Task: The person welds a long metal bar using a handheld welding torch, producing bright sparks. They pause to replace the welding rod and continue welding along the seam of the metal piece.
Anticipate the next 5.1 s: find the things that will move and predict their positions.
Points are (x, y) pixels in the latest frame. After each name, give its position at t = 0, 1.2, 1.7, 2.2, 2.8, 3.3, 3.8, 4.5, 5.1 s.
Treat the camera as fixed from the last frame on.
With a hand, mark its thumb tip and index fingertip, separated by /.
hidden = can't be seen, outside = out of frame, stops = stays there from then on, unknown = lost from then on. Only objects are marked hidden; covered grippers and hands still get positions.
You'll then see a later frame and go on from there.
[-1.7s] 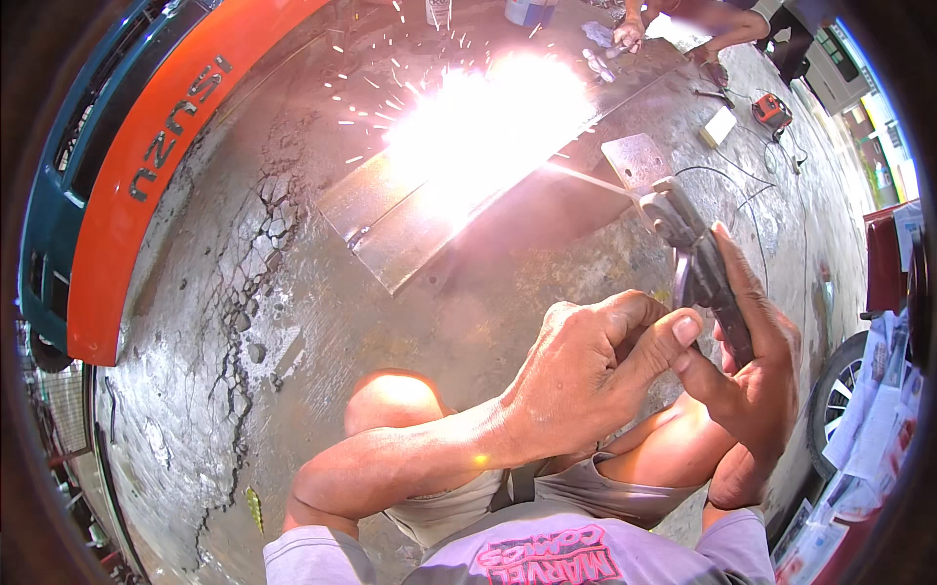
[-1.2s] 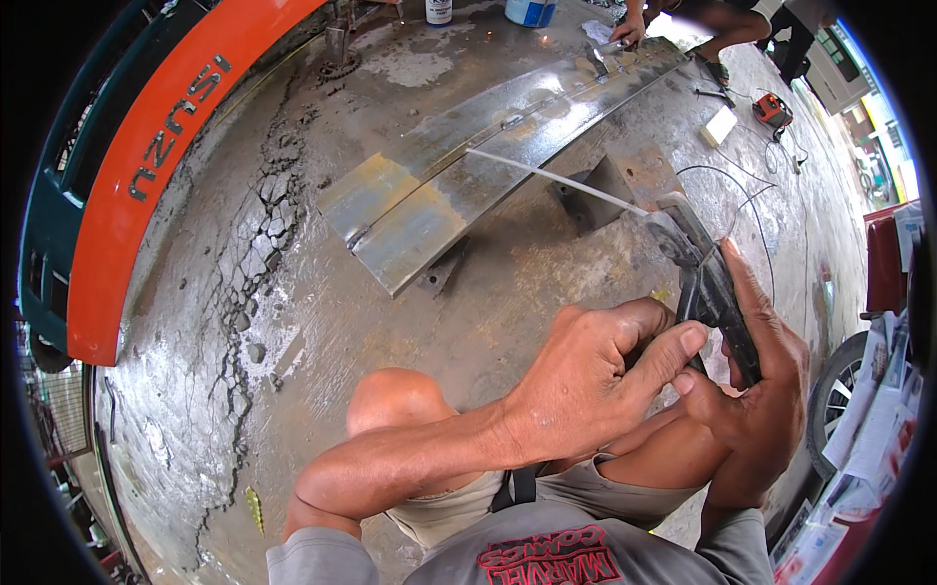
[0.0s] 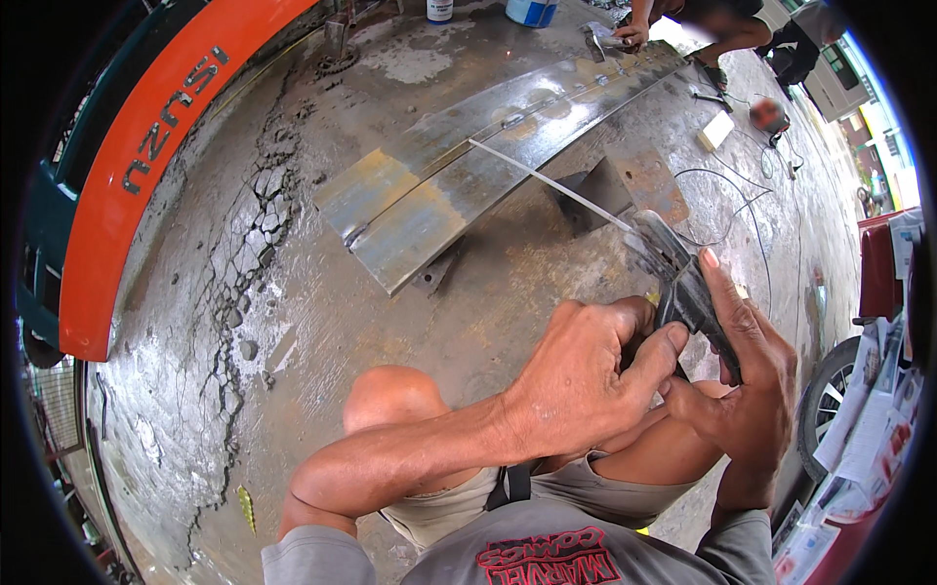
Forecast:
black welding electrode holder with rod: (687, 292) (708, 277) (698, 295) (698, 292) (697, 286) (697, 278) (695, 275) (699, 257) (700, 254)
left hand: (675, 333)/(631, 367) (697, 336)/(645, 378) (688, 344)/(640, 387) (692, 343)/(645, 385) (689, 342)/(643, 384) (691, 337)/(643, 379) (691, 336)/(644, 375) (690, 337)/(660, 363) (684, 337)/(667, 351)
right hand: (669, 383)/(710, 250) (684, 376)/(727, 243) (676, 390)/(717, 254) (669, 392)/(722, 255) (670, 390)/(720, 252) (673, 390)/(724, 245) (675, 382)/(722, 241) (693, 365)/(717, 230) (676, 364)/(727, 217)

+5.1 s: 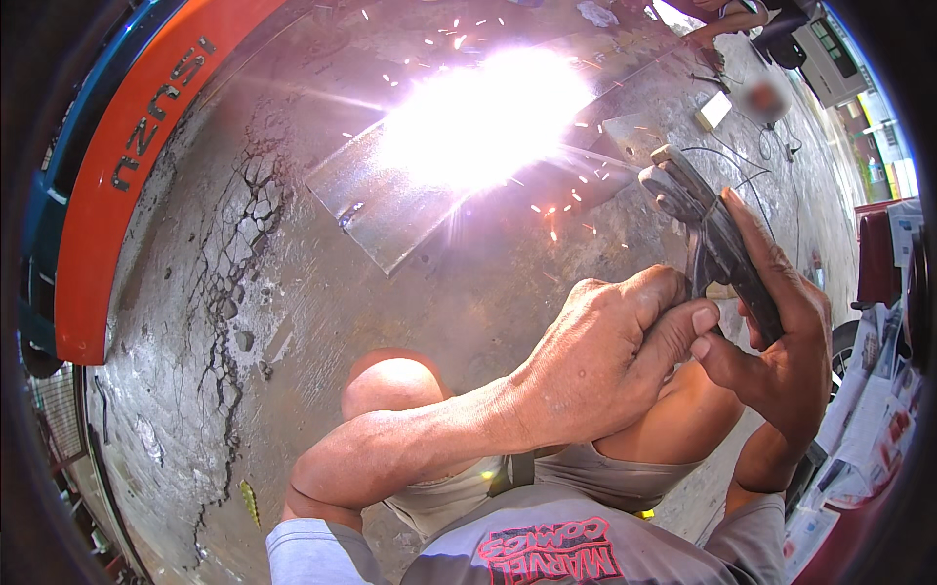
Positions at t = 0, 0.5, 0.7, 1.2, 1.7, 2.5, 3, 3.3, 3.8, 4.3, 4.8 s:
black welding electrode holder with rod: (712, 228) (709, 223) (709, 223) (707, 220) (705, 217) (702, 213) (701, 212) (700, 209) (697, 207) stops
left hand: (697, 313)/(678, 328) (695, 310)/(676, 325) (693, 311)/(679, 325) (696, 306)/(673, 326) (696, 304)/(671, 325) (698, 300)/(671, 321) (693, 300)/(672, 321) (694, 297)/(668, 316) (691, 296)/(670, 314) stops
right hand: (690, 341)/(737, 191) (689, 330)/(733, 186) (687, 335)/(734, 187) (689, 328)/(730, 184) (690, 329)/(728, 180) (686, 330)/(727, 177) (689, 326)/(725, 176) (687, 326)/(721, 175) (688, 322)/(717, 168) stops

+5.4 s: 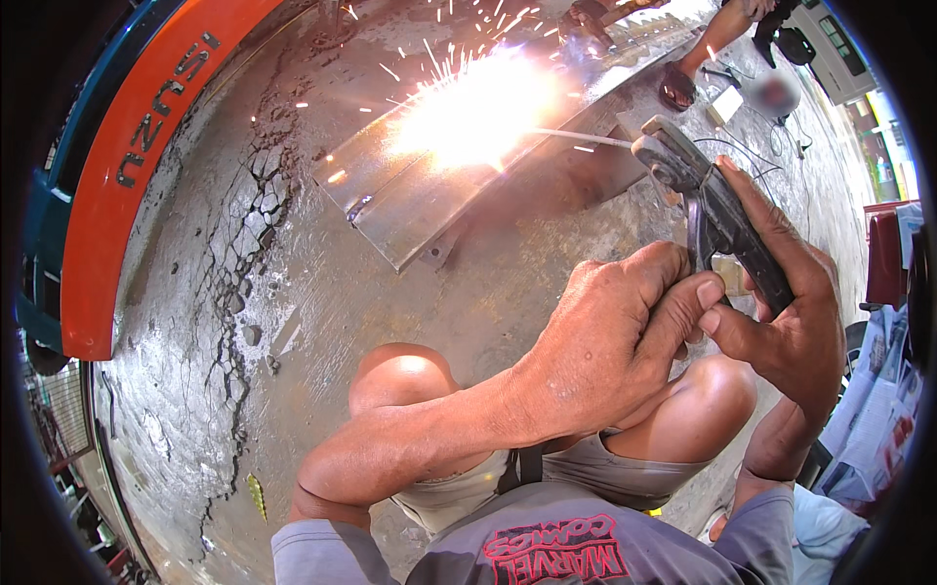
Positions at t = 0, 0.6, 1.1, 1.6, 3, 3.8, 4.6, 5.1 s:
black welding electrode holder with rod: (710, 199) (708, 198) (708, 196) (740, 193) (694, 228) (686, 218) (682, 216) (677, 214)
left hand: (708, 289)/(685, 305) (708, 286)/(683, 304) (708, 284)/(681, 305) (720, 296)/(693, 316) (690, 313)/(647, 366) (683, 307)/(650, 360) (678, 310)/(640, 360) (678, 309)/(621, 364)
right hand: (709, 314)/(730, 159) (706, 313)/(728, 162) (702, 311)/(726, 158) (707, 305)/(749, 154) (695, 343)/(709, 187) (698, 331)/(708, 174) (697, 329)/(707, 172) (692, 327)/(704, 170)

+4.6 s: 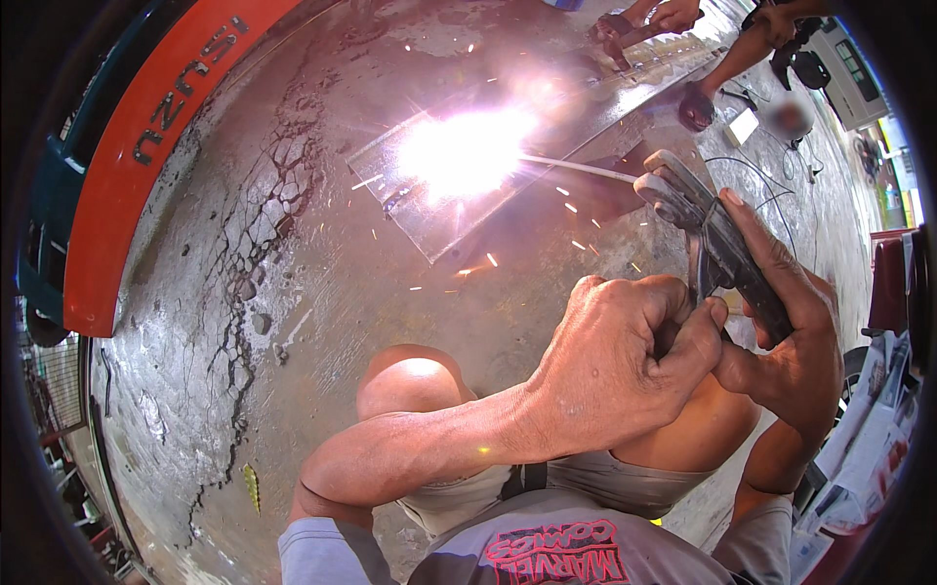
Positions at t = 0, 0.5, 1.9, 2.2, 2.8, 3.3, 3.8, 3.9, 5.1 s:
black welding electrode holder with rod: (712, 230) (708, 228) (704, 223) (700, 219) (696, 215) (693, 212) (690, 211) (690, 211) (684, 206)
left hand: (704, 316)/(667, 362) (705, 315)/(651, 365) (702, 307)/(675, 359) (699, 303)/(669, 355) (698, 296)/(666, 354) (697, 291)/(657, 353) (698, 289)/(655, 351) (698, 291)/(655, 351) (687, 284)/(659, 343)
right hand: (719, 335)/(735, 191) (715, 332)/(732, 189) (713, 327)/(723, 185) (713, 321)/(718, 180) (710, 315)/(715, 177) (710, 316)/(710, 174) (705, 312)/(706, 172) (707, 309)/(707, 173) (701, 302)/(695, 166)

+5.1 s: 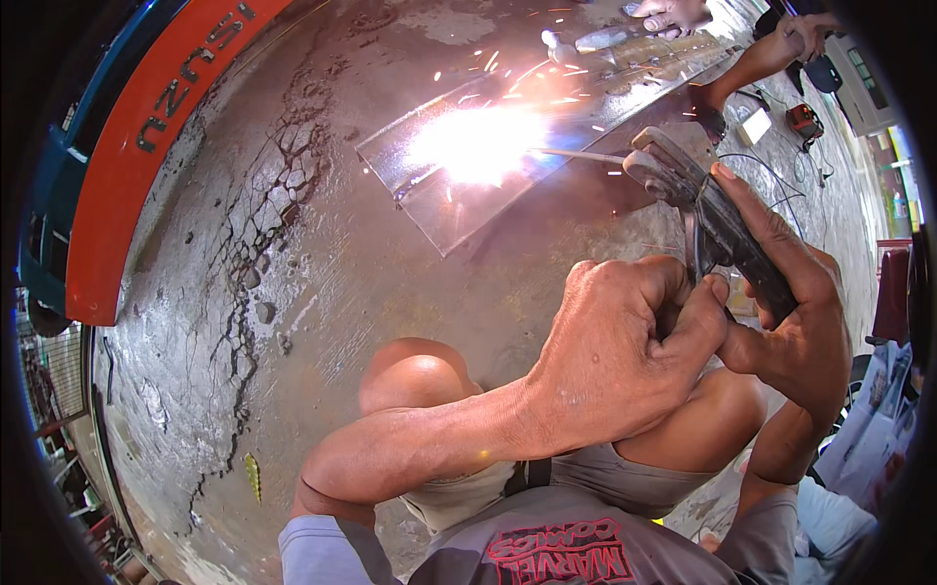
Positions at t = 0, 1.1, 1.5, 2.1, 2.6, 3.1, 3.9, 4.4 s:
black welding electrode holder with rod: (707, 206) (699, 205) (698, 205) (804, 193) (796, 205) (736, 287) (881, 400) (889, 421)
left hand: (708, 288)/(677, 347) (703, 285)/(671, 343) (700, 284)/(675, 342) (724, 357)/(693, 366) (651, 439)/(658, 417) (634, 448)/(622, 433) outside outside
right hand: (720, 306)/(719, 166) (714, 305)/(711, 169) (716, 306)/(712, 169) (777, 267)/(816, 170) (748, 254)/(808, 192) (716, 304)/(748, 279) (876, 452)/(867, 424) unknown

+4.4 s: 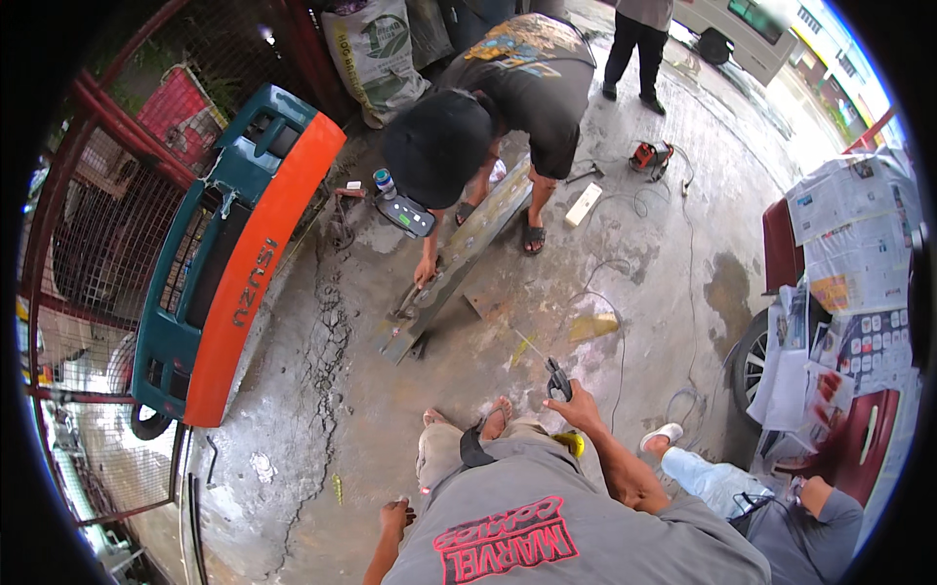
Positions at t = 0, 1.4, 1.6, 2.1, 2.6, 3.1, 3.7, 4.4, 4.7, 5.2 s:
black welding electrode holder with rod: (558, 380) (558, 385) (547, 387) (551, 375) (579, 369) (591, 367) (592, 371) (585, 366) (589, 366) (604, 357)
left hand: (409, 500)/(408, 501) (376, 486)/(382, 490) (368, 487)/(373, 489) (363, 484)/(368, 487) (413, 486)/(412, 490) (414, 477)/(415, 481) (417, 484)/(421, 488) (422, 484)/(423, 488) (429, 481)/(430, 485) (415, 470)/(420, 474)
right hand: (544, 404)/(567, 393) (556, 402)/(563, 402) (548, 404)/(555, 400) (550, 392)/(559, 387) (579, 384)/(586, 382) (586, 380)/(592, 379) (588, 385)/(595, 384) (584, 382)/(592, 379) (590, 379)/(595, 379) (600, 371)/(603, 374)

